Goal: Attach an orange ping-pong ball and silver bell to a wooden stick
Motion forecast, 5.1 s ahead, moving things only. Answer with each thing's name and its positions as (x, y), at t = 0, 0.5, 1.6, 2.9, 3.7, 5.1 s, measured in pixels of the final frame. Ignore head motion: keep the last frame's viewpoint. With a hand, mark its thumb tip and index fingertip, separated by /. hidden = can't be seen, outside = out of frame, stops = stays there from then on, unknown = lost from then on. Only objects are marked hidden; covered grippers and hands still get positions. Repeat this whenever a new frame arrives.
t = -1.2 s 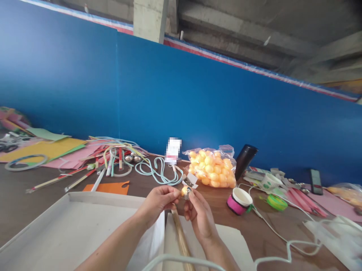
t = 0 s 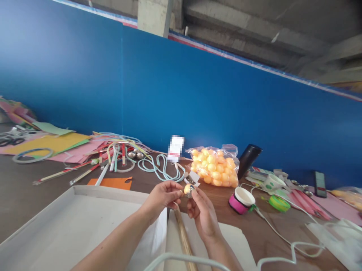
orange ping-pong ball with silver bell: (188, 191) (188, 191) (186, 192) (185, 194) (184, 195) (183, 197)
left hand: (184, 191)/(182, 189) (183, 188)/(182, 194) (181, 187)/(177, 192) (181, 191)/(182, 194) (182, 191)/(181, 196) (183, 194)/(179, 196)
right hand: (194, 190)/(189, 186) (193, 190)/(188, 186) (191, 191)/(185, 188) (189, 192)/(183, 191) (189, 193)/(182, 193) (188, 194)/(180, 194)

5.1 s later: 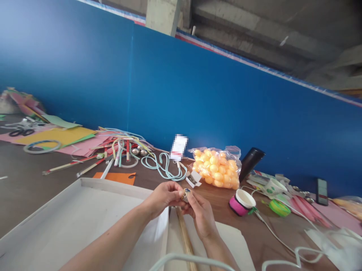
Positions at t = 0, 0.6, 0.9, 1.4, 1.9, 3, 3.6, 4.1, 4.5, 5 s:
orange ping-pong ball with silver bell: (186, 195) (186, 195) (186, 194) (185, 194) (184, 190) (172, 178) stops
wooden-handled hammer: (184, 233) (184, 233) (184, 233) (184, 233) (184, 233) (201, 208) (198, 206) (198, 207) (201, 206) (196, 208)
left hand: (186, 192)/(181, 194) (185, 193)/(180, 194) (180, 184)/(179, 192) (185, 191)/(184, 196) (185, 187)/(183, 193) (171, 177)/(171, 172) (174, 178)/(174, 175) stops
right hand: (190, 193)/(182, 192) (189, 194)/(182, 193) (191, 192)/(182, 193) (190, 193)/(186, 185) (192, 190)/(183, 187) (196, 192)/(191, 188) (190, 196)/(183, 192) (190, 195)/(184, 191) (196, 194)/(190, 187) (189, 197)/(184, 192)

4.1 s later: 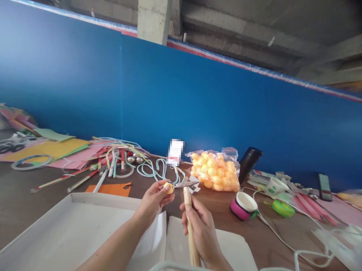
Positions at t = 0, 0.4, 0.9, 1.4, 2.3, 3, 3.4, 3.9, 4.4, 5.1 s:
wooden-handled hammer: (190, 220) (191, 220) (188, 221) (186, 223) (184, 225) stops
right hand: (187, 203)/(181, 199) (192, 202)/(187, 194) (186, 205)/(181, 200) (184, 205)/(181, 197) (182, 205)/(177, 204) (183, 204)/(178, 201) (182, 205)/(177, 203) (181, 205)/(175, 205) (187, 203)/(183, 196) (184, 203)/(180, 196)

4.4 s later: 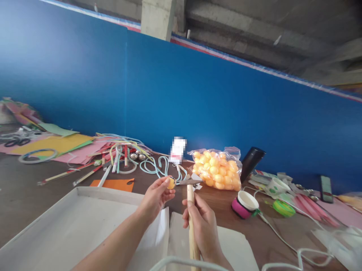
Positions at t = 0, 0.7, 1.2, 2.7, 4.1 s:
right hand: (190, 200)/(186, 194) (187, 200)/(183, 193) (186, 201)/(183, 192) (185, 200)/(182, 194) (183, 201)/(179, 199)

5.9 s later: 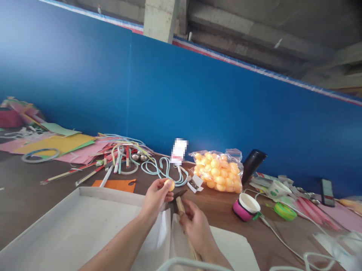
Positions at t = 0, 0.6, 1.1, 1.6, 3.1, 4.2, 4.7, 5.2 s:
orange ping-pong ball with silver bell: (170, 185) (178, 191) (184, 197) (185, 198) (201, 191) (192, 193) (198, 193) (198, 192)
left hand: (171, 180)/(169, 181) (177, 186)/(178, 188) (183, 191)/(186, 193) (185, 193)/(186, 194) (193, 183)/(193, 182) (183, 185)/(182, 184) (196, 174)/(195, 176) (175, 193)/(179, 184)
right hand: (182, 210)/(182, 200) (185, 203)/(187, 190) (189, 198)/(184, 190) (190, 197)/(183, 193) (207, 191)/(200, 192) (197, 192)/(190, 192) (204, 191)/(198, 193) (203, 192)/(197, 192)

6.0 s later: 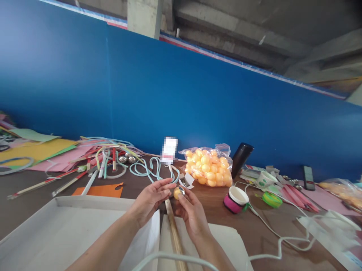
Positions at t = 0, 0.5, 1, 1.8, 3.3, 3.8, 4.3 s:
left hand: (170, 191)/(171, 179) (172, 193)/(172, 187) stops
right hand: (181, 194)/(181, 186) (177, 196)/(180, 187) (176, 198)/(179, 188) (177, 200)/(180, 188) stops

